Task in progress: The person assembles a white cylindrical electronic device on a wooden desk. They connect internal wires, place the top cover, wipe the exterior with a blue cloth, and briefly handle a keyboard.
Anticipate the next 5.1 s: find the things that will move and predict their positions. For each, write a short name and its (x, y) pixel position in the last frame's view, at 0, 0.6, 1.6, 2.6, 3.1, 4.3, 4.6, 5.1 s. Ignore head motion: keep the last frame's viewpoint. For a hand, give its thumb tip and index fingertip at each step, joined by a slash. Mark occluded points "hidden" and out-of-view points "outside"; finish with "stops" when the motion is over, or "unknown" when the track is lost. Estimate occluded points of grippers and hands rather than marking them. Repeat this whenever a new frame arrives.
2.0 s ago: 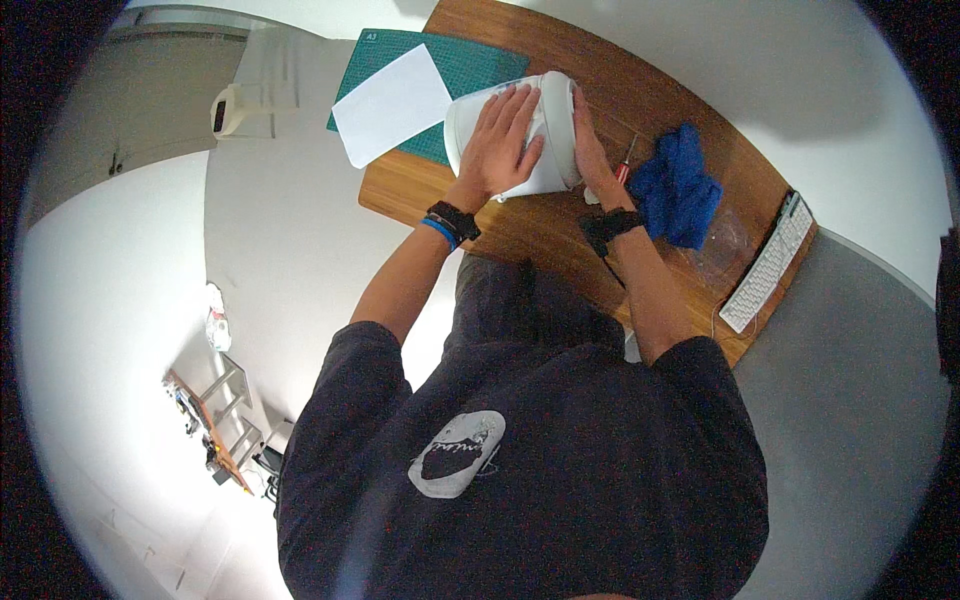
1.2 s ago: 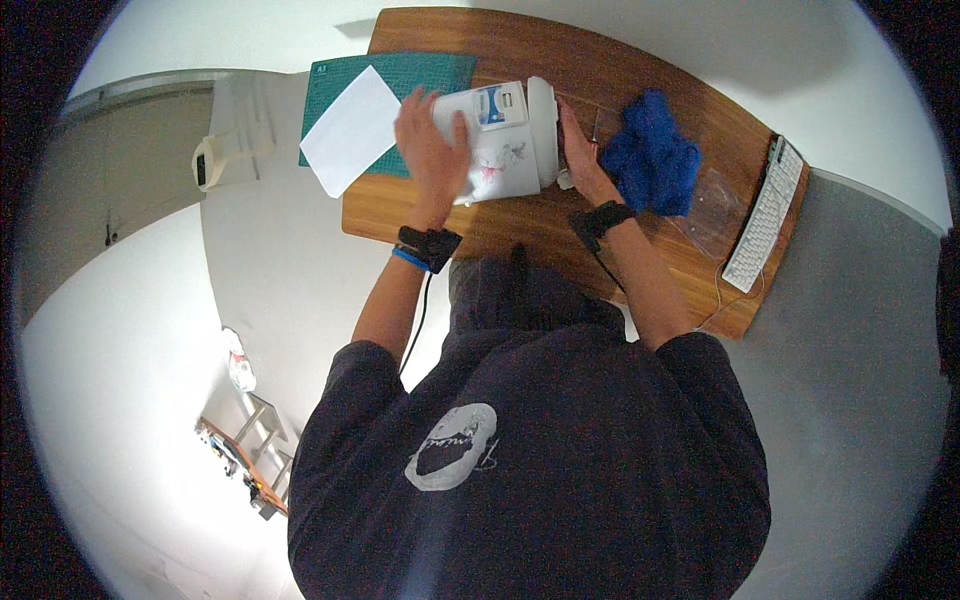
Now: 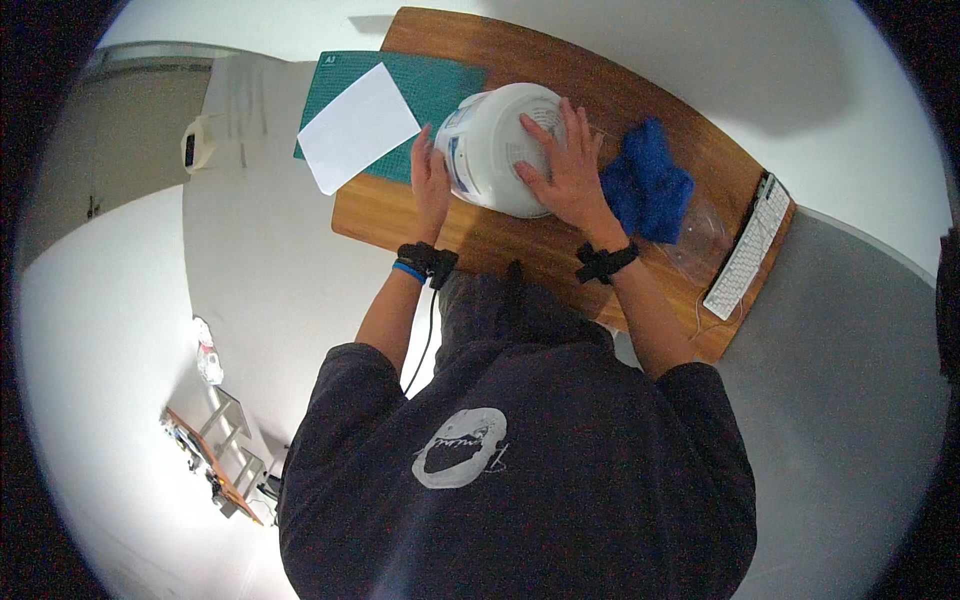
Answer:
white rice cooker body: (483, 148) (481, 149) (474, 149) (464, 146) (482, 149) (485, 153) (488, 153) (494, 147)
round white vented base cover: (519, 148) (505, 139) (513, 144) (493, 144) (503, 149) (502, 157) (501, 154) (499, 148)
left hand: (433, 147)/(432, 128) (450, 131)/(454, 99) (472, 189)/(446, 110) (471, 136)/(458, 88) (475, 135)/(470, 95) (478, 145)/(475, 98) (475, 139)/(477, 95) (452, 118)/(463, 89)
right hand: (520, 167)/(524, 120) (525, 150)/(560, 104) (565, 128)/(574, 108) (488, 156)/(506, 102) (516, 136)/(551, 108) (534, 136)/(555, 114) (533, 131)/(554, 110) (534, 170)/(567, 142)

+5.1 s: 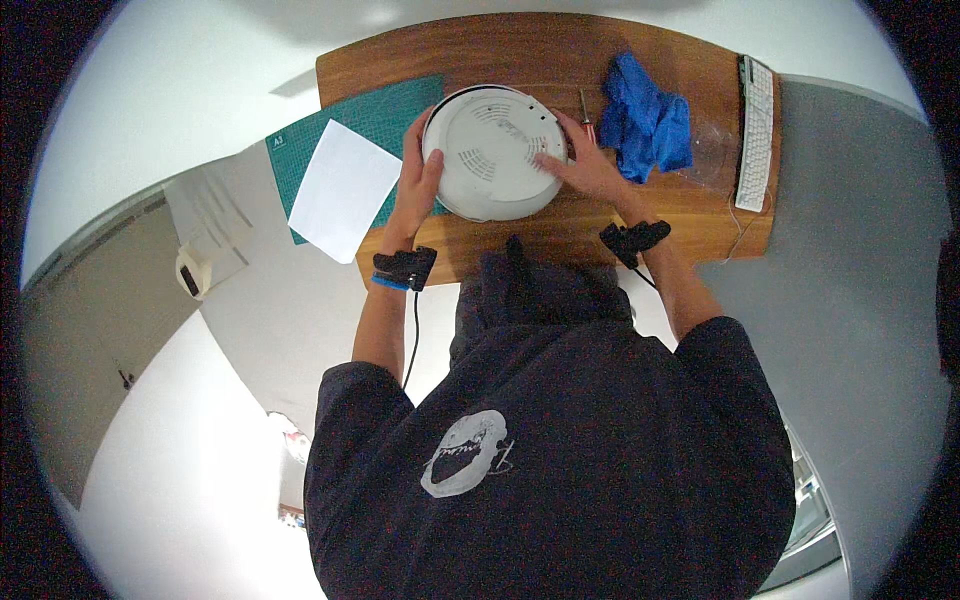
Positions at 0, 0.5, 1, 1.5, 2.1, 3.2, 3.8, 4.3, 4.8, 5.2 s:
white rice cooker body: (487, 154) (479, 165) (490, 156) (486, 156) (484, 156) (483, 168) (468, 172) (461, 179) (463, 178) (478, 168)
round white vented base cover: (494, 153) (473, 163) (485, 152) (483, 153) (487, 152) (504, 159) (517, 151) (533, 139) (534, 136) (559, 95)
left hand: (436, 149)/(429, 113) (391, 154)/(408, 135) (417, 134)/(416, 115) (431, 138)/(417, 120) (431, 138)/(420, 124) (491, 210)/(445, 138) (481, 204)/(439, 137) (482, 207)/(430, 140) stops
right hand: (535, 159)/(551, 115) (533, 177)/(534, 129) (549, 203)/(541, 111) (537, 205)/(539, 110) (538, 200)/(539, 105) (533, 145)/(546, 105) (549, 120)/(552, 99) (576, 101)/(579, 82) (548, 143)/(556, 86) (590, 96)/(573, 92)

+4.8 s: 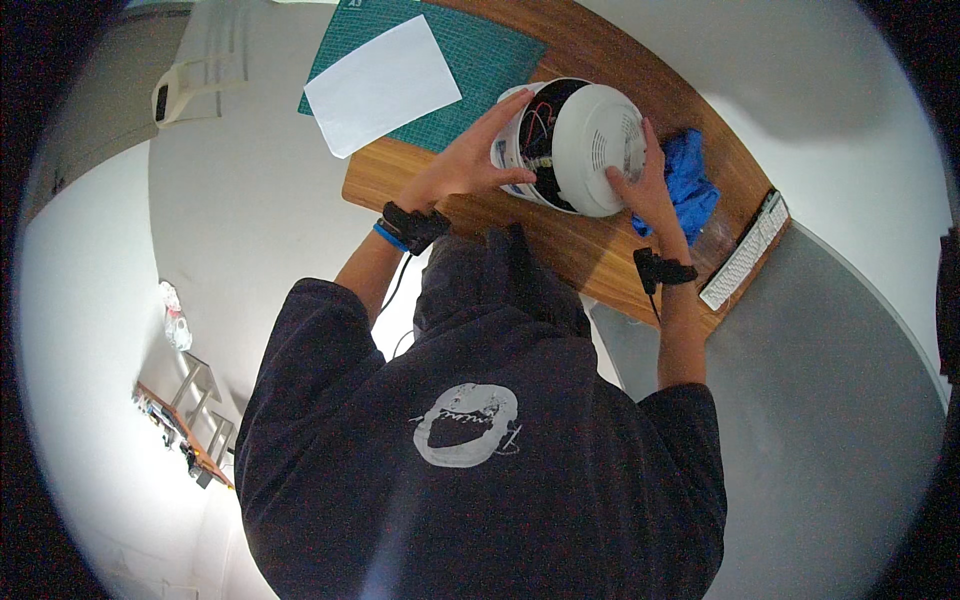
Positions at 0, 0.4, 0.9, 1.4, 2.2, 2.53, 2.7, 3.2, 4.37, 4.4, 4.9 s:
white rice cooker body: (537, 145) (557, 146) (566, 143) (540, 141) (546, 149) (577, 154) (576, 155) (574, 145) (572, 146) (572, 146) (554, 139)
round white vented base cover: (600, 150) (638, 132) (698, 153) (611, 135) (619, 159) (636, 182) stops
left hand: (534, 182)/(530, 95) (535, 180)/(530, 97) (538, 177)/(547, 105) (530, 139)/(518, 90) (524, 139)/(509, 127) (556, 136)/(521, 108) (559, 133)/(524, 105) (552, 116)/(531, 95) (542, 117)/(526, 95) (543, 117)/(527, 94) (530, 110)/(517, 94)
right hand: (610, 163)/(645, 124) (665, 150)/(649, 137) (684, 175)/(646, 158) (654, 152)/(656, 133) (633, 155)/(658, 134) (650, 176)/(661, 156) (644, 183)/(661, 161) (626, 193)/(664, 163) (608, 206)/(657, 177) (609, 207)/(657, 177) (643, 209)/(662, 181)

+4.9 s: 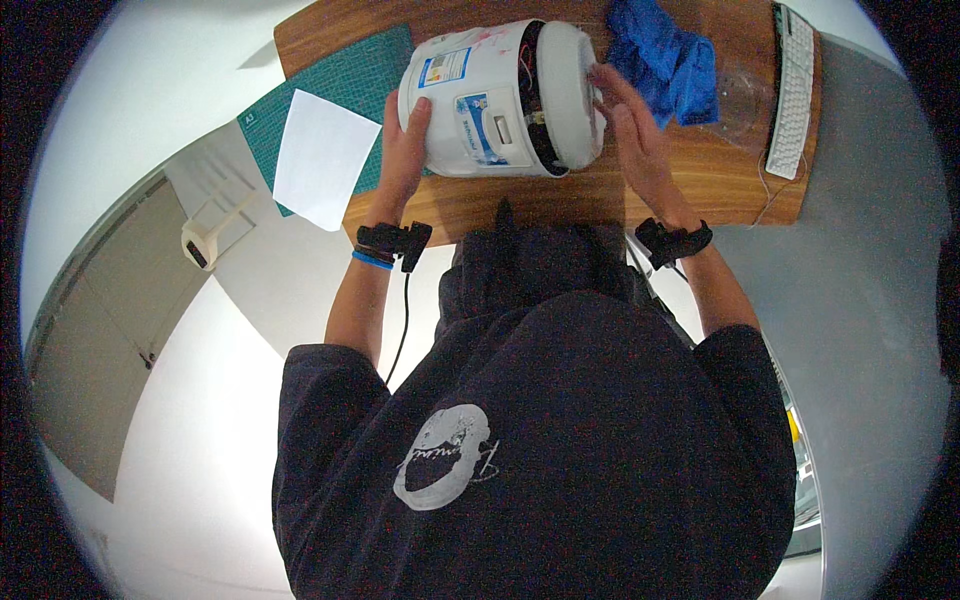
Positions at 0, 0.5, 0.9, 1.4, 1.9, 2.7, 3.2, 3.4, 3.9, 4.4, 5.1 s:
white rice cooker body: (475, 102) (482, 111) (468, 104) (470, 107) (461, 102) (462, 104) (460, 103) (457, 109) (456, 109) (455, 113) (472, 109)
round white vented base cover: (571, 94) (578, 109) (574, 97) (564, 99) (529, 94) (469, 89) (464, 88) (461, 95) (458, 98) (457, 110) (485, 121)
left hand: (422, 99)/(415, 88) (433, 104)/(419, 86) (415, 102)/(411, 91) (416, 105)/(416, 93) (405, 105)/(393, 82) (438, 80)/(390, 60) (435, 78)/(393, 56) (437, 82)/(395, 59) (432, 85)/(390, 65) (432, 99)/(388, 78) (441, 121)/(422, 88)
right hand: (601, 116)/(605, 69) (597, 69)/(586, 57) (614, 54)/(600, 43) (600, 50)/(592, 41) (562, 46)/(565, 32) (490, 45)/(493, 18) (483, 63)/(488, 18) (474, 84)/(475, 28) (469, 84)/(467, 30) (459, 82)/(448, 32) (504, 109)/(511, 68)

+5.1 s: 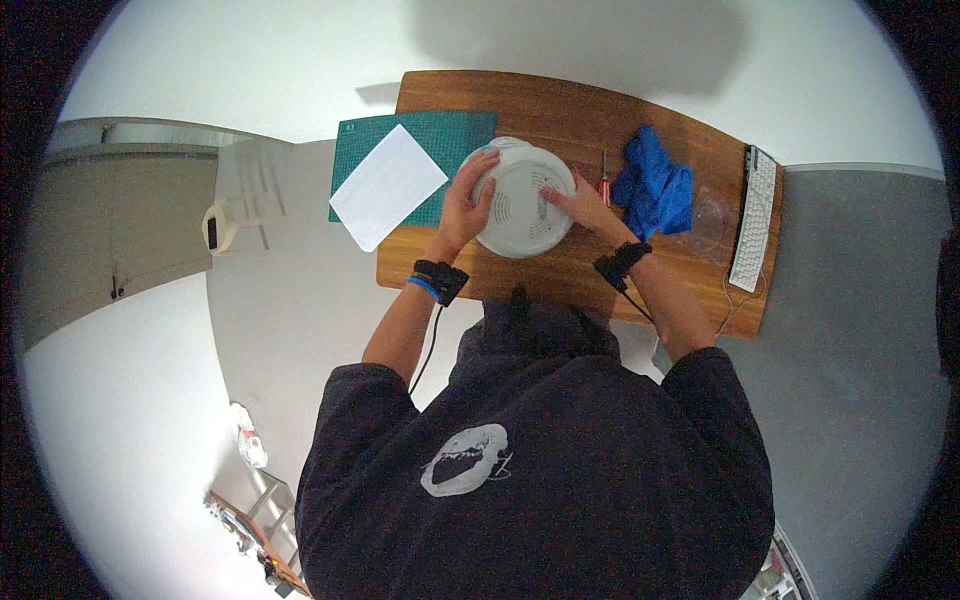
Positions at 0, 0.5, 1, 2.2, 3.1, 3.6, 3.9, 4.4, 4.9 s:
white rice cooker body: (518, 189) (539, 157) (539, 151) (534, 166) (552, 169) (554, 171) (557, 189) (569, 187) (569, 187)
round white vented base cover: (523, 201) (547, 204) (541, 210) hidden hidden hidden hidden hidden hidden
small white valve cap: hidden hidden (586, 218) (586, 218) (586, 218) (585, 214) (605, 183) (586, 202) (550, 191)
left hand: (496, 188)/(493, 158) (503, 217)/(491, 175) (506, 129)/(475, 111) (486, 177)/(470, 176) (538, 180)/(519, 148) (537, 178)/(520, 144) (548, 193)/(514, 172) (556, 208)/(561, 182) (537, 185)/(535, 173)
right hand: (539, 196)/(549, 171) (570, 215)/(577, 159) (570, 144)/(588, 112) (552, 219)/(570, 159) (597, 235)/(599, 205) (578, 224)/(569, 211) (587, 181)/(589, 170) (567, 199)/(568, 185) (641, 193)/(645, 180)

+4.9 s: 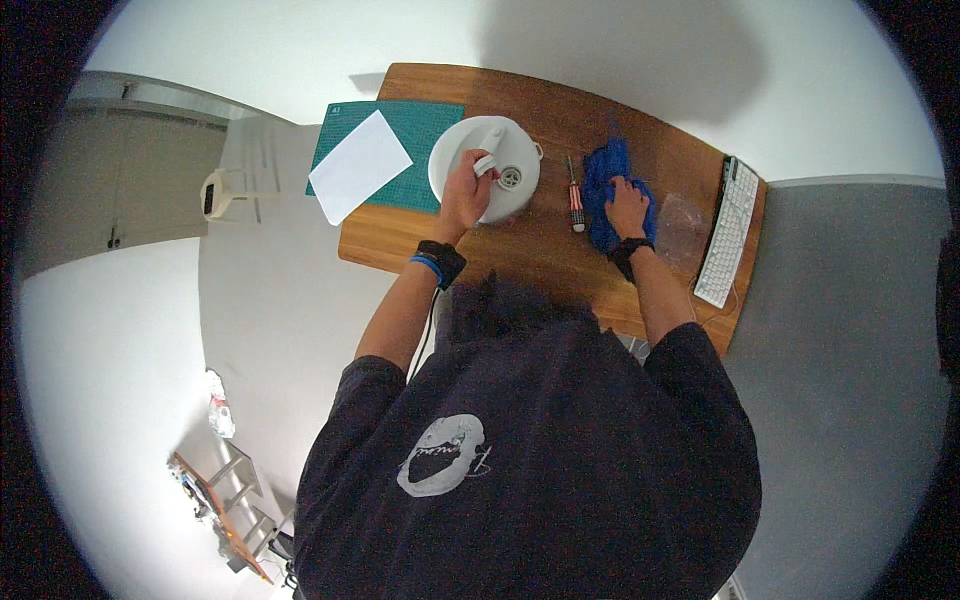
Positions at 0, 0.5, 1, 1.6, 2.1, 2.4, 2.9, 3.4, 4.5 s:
small white valve cap: (485, 165) (495, 140) (491, 136) (499, 134) (503, 130) (506, 132) (513, 131) stops
blue cloth: (617, 196) (543, 157) (546, 168) (557, 173) (558, 173) (547, 169) (551, 168) (574, 174) (569, 191)
left hand: (488, 167)/(487, 155) (499, 148)/(496, 131) (503, 143)/(492, 130) (512, 138)/(500, 127) (510, 138)/(501, 130) (511, 140)/(502, 128) (518, 140)/(511, 130) stops
right hand: (608, 194)/(614, 181) (541, 170)/(541, 145) (535, 169)/(538, 143) (545, 160)/(545, 136) (545, 166)/(544, 142) (546, 166)/(546, 144) (549, 164)/(547, 156) (581, 145)/(587, 136) (554, 163)/(557, 147)

